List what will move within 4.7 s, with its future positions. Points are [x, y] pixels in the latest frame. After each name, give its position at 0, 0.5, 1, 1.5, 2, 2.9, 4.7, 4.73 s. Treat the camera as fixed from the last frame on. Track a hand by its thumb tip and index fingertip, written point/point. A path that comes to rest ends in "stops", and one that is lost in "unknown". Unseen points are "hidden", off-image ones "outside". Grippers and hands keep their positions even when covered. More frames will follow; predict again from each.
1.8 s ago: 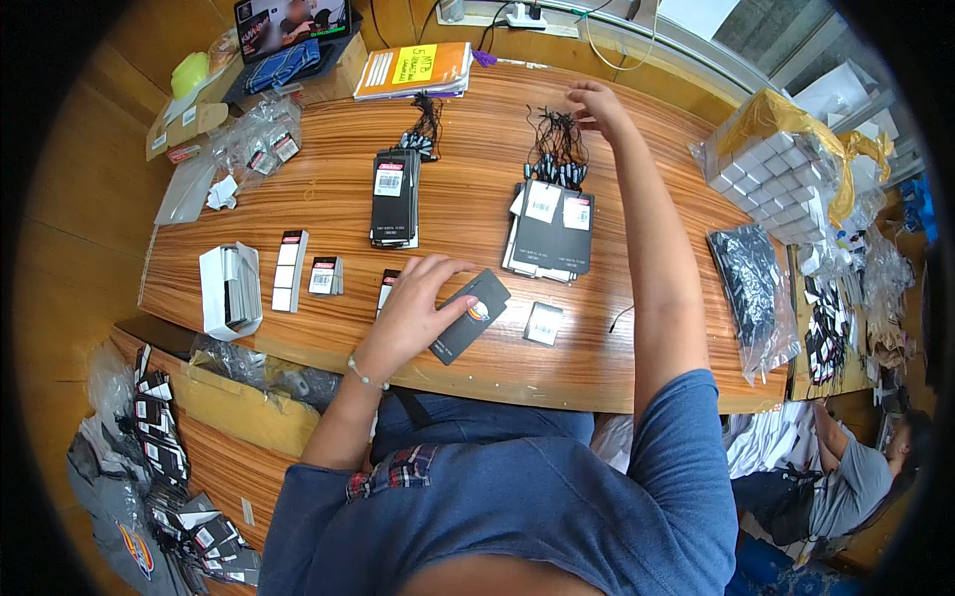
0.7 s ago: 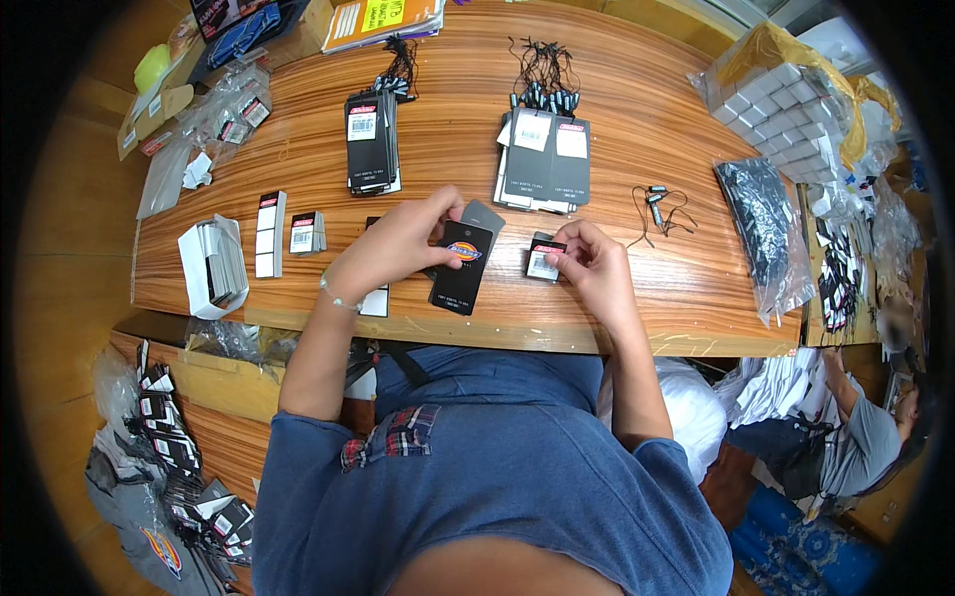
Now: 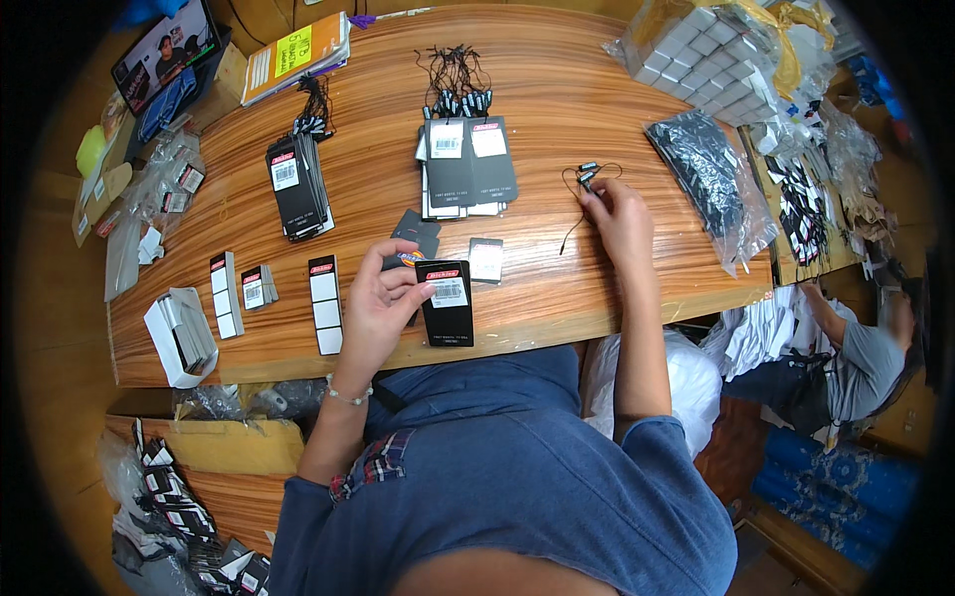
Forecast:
black logo hang tag: [446, 308] [490, 283] [493, 337] [479, 361] [442, 306] [437, 286] [450, 268] [450, 267]
small barcode tag: [445, 288] [492, 279] [492, 337] [478, 364] [442, 301] [432, 281] hidden hidden
black string with plastic seal: [588, 191] [630, 200] [530, 297] [525, 309] [496, 271] [451, 312] [461, 306] [461, 306]
left hand: [432, 288]/[414, 246] [474, 277]/[481, 261] [496, 329]/[503, 318] [481, 351]/[487, 338] [433, 295]/[434, 278] [431, 281]/[426, 259] [444, 268]/[442, 251] [444, 269]/[443, 252]
right hand: [593, 193]/[599, 191] [635, 198]/[629, 190] [636, 264]/[618, 244] [627, 230]/[619, 221] [578, 246]/[575, 227] [458, 276]/[468, 264] [464, 255]/[480, 237] [465, 255]/[482, 236]

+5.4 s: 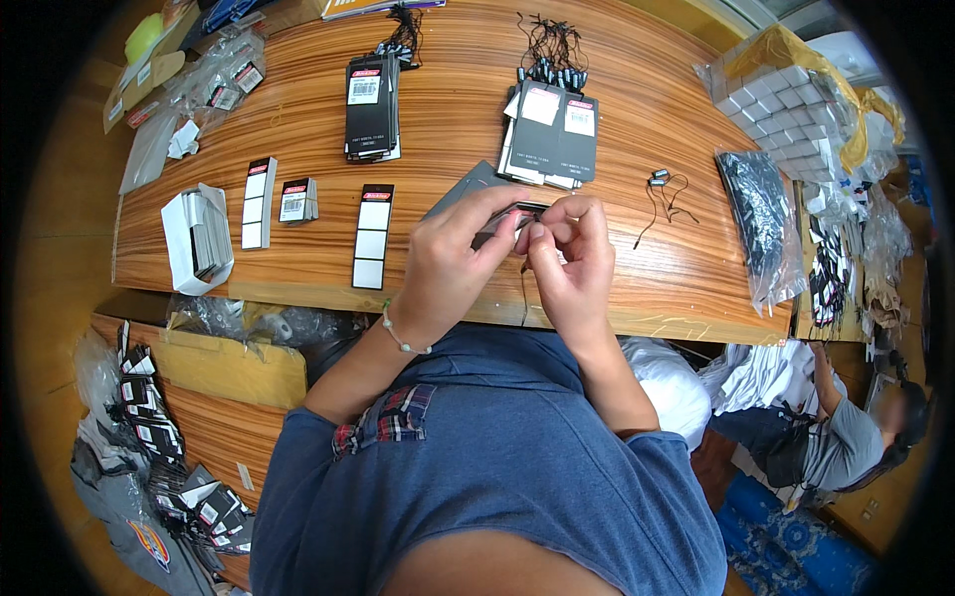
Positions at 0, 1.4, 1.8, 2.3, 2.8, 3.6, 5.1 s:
black logo hang tag: [515, 222] [528, 233] [486, 207] [481, 202] [546, 321] [559, 310] [548, 301]
small barcode tag: [525, 216] hidden hidden hidden hidden [557, 303] [537, 286]
black string with plastic seal: [525, 268] [531, 267] [519, 282] [518, 300] [535, 298] [568, 274] [556, 243]
long white three-panel tag: [372, 235] [372, 235] [372, 235] [372, 235] [372, 235] [426, 251] [490, 208]
left hand: [513, 219]/[521, 194] [526, 232]/[538, 212] [516, 249]/[543, 237] [527, 272]/[544, 266] [480, 286]/[492, 246] [416, 227]/[415, 194] [526, 271]/[545, 262]
right hand: [534, 227]/[547, 219] [544, 230]/[559, 208] [551, 234]/[546, 212] [551, 230]/[544, 233] [671, 254]/[663, 240] [579, 277]/[591, 253] [565, 240]/[562, 232]

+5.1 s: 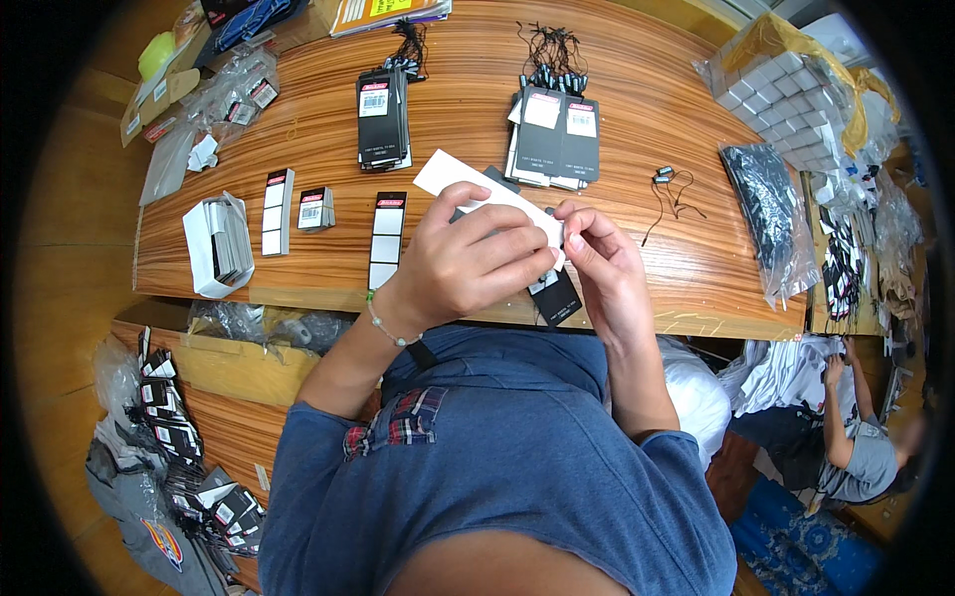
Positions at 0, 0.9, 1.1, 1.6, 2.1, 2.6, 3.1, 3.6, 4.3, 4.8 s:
black logo hang tag: [554, 295] [564, 265] [556, 265] [519, 248] [530, 258] [521, 261] [538, 276] [543, 258] [581, 183] [599, 160]
small barcode tag: [543, 280] hidden hidden hidden hidden hidden hidden [548, 236] [596, 152] [602, 133]
black string with plastic seal: [560, 238] [558, 266] [560, 248] [531, 229] [540, 233] [540, 250] [580, 211] [627, 195] [646, 96] [646, 76]
long white three-panel tag: [486, 201] [561, 259] [558, 257] hidden hidden hidden [509, 238] [541, 309] [575, 240] [609, 212]
left hand: [531, 266]/[548, 256] [553, 287]/[540, 257] [549, 262]/[535, 239] [519, 232]/[527, 206] [525, 232]/[531, 217] [529, 245]/[535, 233] [547, 271]/[544, 204] [559, 230]/[566, 198] [619, 179]/[605, 140] [607, 132]/[598, 105]
right hand: [567, 235]/[564, 228] [685, 208]/[669, 206] [682, 211]/[660, 204] [568, 236]/[568, 222] [554, 234]/[568, 225] [547, 250]/[553, 232] [580, 222]/[556, 229] [659, 177]/[635, 185] [707, 23]/[691, 27] [704, 12]/[689, 15]

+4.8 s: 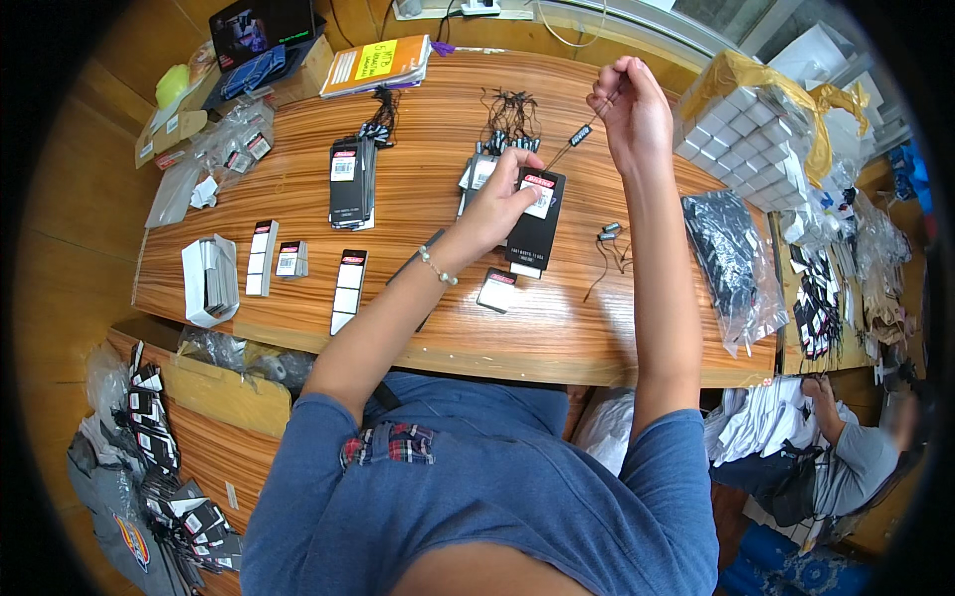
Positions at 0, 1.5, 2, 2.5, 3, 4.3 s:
black logo hang tag: [534, 221] [528, 204] [527, 202] hidden hidden hidden
small barcode tag: [537, 195] [530, 179] [526, 178] hidden hidden hidden
bundle of strung black hang tags: [488, 179] [507, 203] [504, 202] [509, 198] [507, 194] [500, 188]
left hand: [545, 194]/[539, 168] [489, 199]/[463, 156] [491, 190]/[463, 165] [496, 184]/[483, 170] [499, 181]/[487, 168] [481, 167]/[484, 148]
right hand: [635, 61]/[618, 68] [528, 194]/[555, 182] [531, 189]/[555, 195] [525, 180]/[538, 184] [524, 174]/[536, 169] [544, 167]/[533, 168]

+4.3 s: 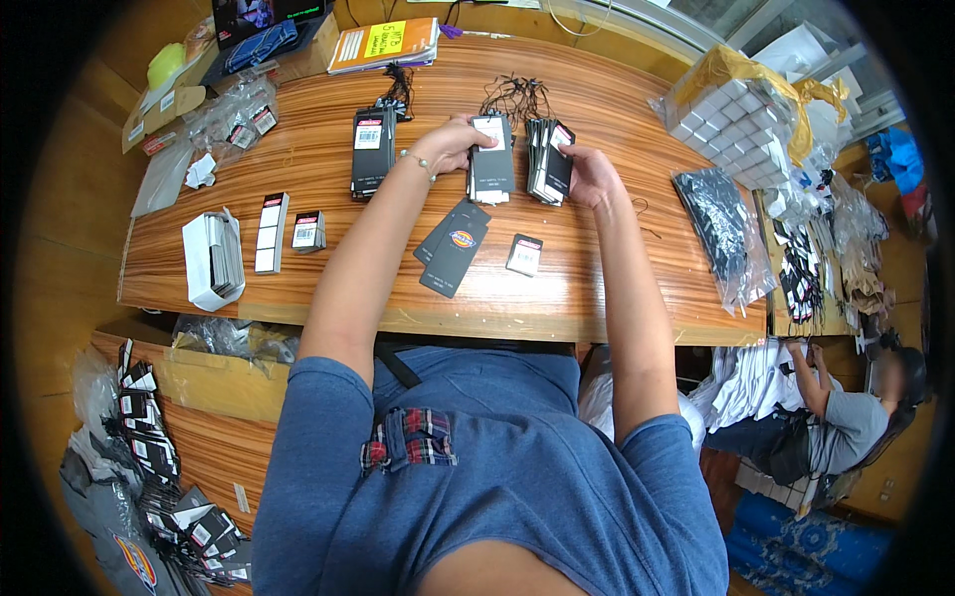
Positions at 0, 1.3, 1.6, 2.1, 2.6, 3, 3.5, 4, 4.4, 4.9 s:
bundle of strung black hang tags: [519, 161] [529, 152] [539, 140] [581, 135] [570, 167] [551, 170] [551, 167] [538, 123] [535, 114] [600, 136]
left hand: [498, 142]/[498, 125] [524, 101]/[500, 109] [521, 87]/[498, 97] [505, 92]/[510, 101] [571, 157]/[540, 83] [557, 136]/[526, 96] [549, 127]/[525, 95] [584, 210]/[576, 161] [576, 212]/[562, 138] [497, 92]/[502, 62]
right hand: [558, 144]/[546, 145] [523, 102]/[509, 123] [537, 91]/[515, 110] [576, 88]/[560, 109] [596, 113]/[543, 127] [572, 112]/[535, 121] [571, 105]/[537, 116] [568, 91]/[533, 109] [574, 83]/[533, 98] [577, 148]/[567, 135]

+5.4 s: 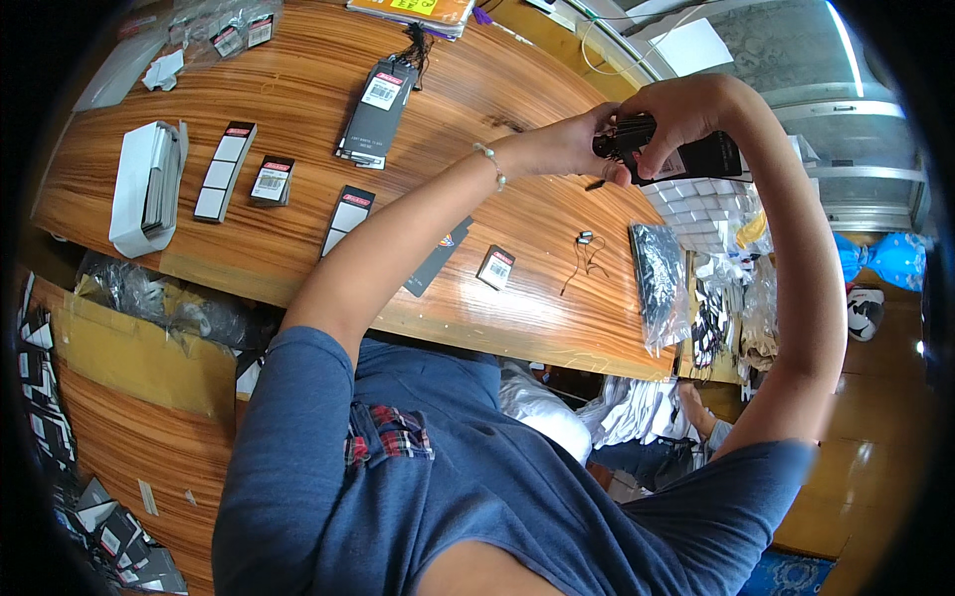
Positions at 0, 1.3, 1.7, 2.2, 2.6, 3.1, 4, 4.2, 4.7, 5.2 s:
bundle of strung black hang tags: [679, 149] [736, 135] [712, 118] [734, 141] [726, 142] [501, 122] [415, 139] [412, 136] [404, 136] [403, 129]
left hand: [632, 182]/[627, 110] [576, 189]/[588, 116] [625, 178]/[625, 128] [605, 143]/[573, 160] [568, 87]/[541, 113] outside/[476, 6] [456, 50]/[437, 43] [459, 48]/[439, 37] [456, 49]/[432, 41] [448, 53]/[426, 44]
right hand: [658, 175]/[635, 137] [703, 149]/[685, 131] [676, 136]/[652, 112] [703, 145]/[678, 124] [695, 132]/[667, 109] [499, 84]/[493, 98] [409, 93]/[419, 122] [409, 92]/[419, 123] [411, 86]/[421, 102] [419, 80]/[424, 95]

